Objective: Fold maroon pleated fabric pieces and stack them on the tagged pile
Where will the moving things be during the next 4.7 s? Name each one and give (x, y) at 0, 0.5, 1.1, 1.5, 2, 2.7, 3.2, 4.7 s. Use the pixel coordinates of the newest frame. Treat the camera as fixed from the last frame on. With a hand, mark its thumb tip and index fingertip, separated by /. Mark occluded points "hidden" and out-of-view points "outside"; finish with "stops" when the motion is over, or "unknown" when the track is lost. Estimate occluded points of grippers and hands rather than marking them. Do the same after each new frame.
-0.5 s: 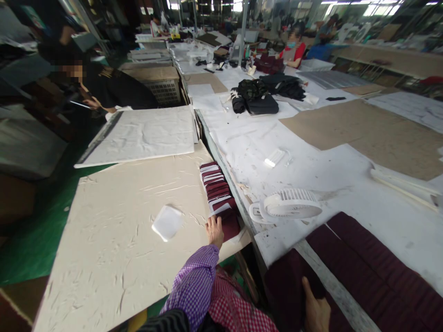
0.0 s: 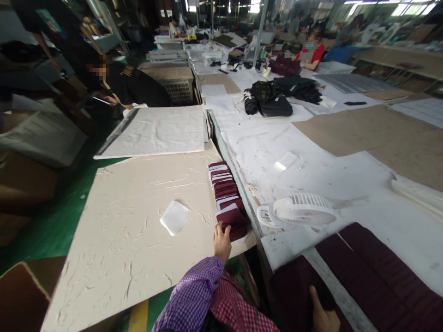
left hand: (225, 235)/(229, 227) (221, 230)/(223, 220) (223, 226)/(223, 214) (224, 225)/(225, 213) (223, 223)/(226, 216) (229, 243)/(235, 242) (231, 252)/(236, 232) (199, 221)/(207, 223)

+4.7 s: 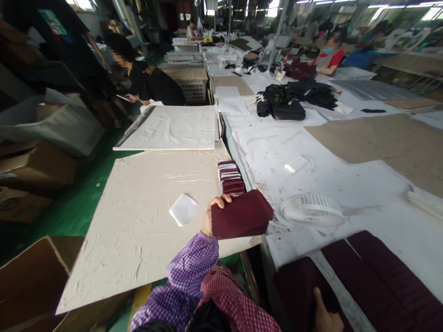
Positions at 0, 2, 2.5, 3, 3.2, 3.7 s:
small maroon fabric bundle: (240, 215) (217, 238) (197, 243) stops
small maroon fabric bundle: (253, 238) (253, 238) (253, 238) (238, 221) stops
left hand: (215, 207)/(220, 210) (209, 236)/(211, 228) (217, 234)/(215, 226) (232, 229)/(228, 228) (231, 228)/(228, 225) (230, 225)/(229, 221)

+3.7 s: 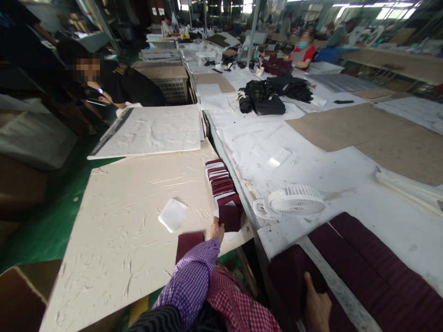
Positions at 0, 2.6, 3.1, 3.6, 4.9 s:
small maroon fabric bundle: (190, 246) (192, 251) (193, 252) (233, 218) (233, 218)
thin white separator sheet: hidden (229, 228) (229, 228) hidden (220, 225)
left hand: (222, 224)/(220, 220) (187, 250)/(190, 234) (190, 246)/(192, 240) (227, 222)/(229, 215) (217, 221)/(217, 222)

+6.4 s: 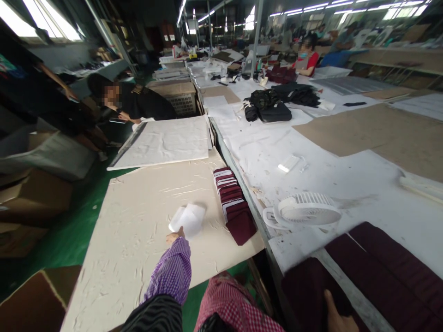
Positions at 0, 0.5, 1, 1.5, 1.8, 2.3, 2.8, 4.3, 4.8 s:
large stack of maroon fabric pieces: (310, 292) (319, 302) outside outside hidden hidden hidden hidden hidden
thin white separator sheet: (207, 218) (196, 217) stops
right hand: (324, 298)/(323, 295) (340, 296)/(335, 294) outside/(396, 317) unknown

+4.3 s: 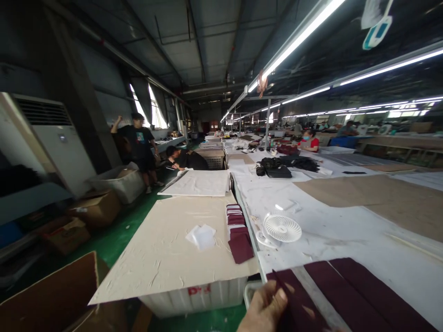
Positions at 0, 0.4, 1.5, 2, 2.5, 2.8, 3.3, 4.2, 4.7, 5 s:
large stack of maroon fabric pieces: (291, 321) (304, 326) hidden hidden outside outside outside outside outside outside
left hand: (286, 294)/(290, 281) (291, 302)/(307, 291) unknown

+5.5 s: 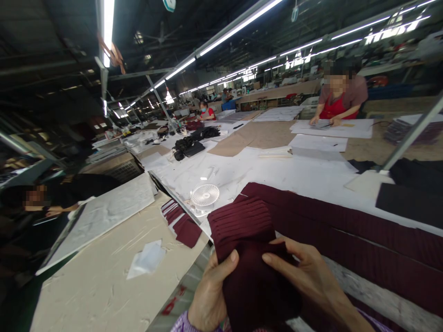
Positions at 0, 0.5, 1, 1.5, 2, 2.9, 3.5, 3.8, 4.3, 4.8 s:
right hand: (263, 253)/(263, 254) (263, 251)/(264, 251) (265, 247)/(267, 235) (262, 249)/(272, 260) (262, 249)/(264, 236) (260, 255)/(263, 263) (264, 248)/(264, 231) (262, 249)/(264, 242) (260, 254)/(257, 254) (260, 252)/(258, 249)

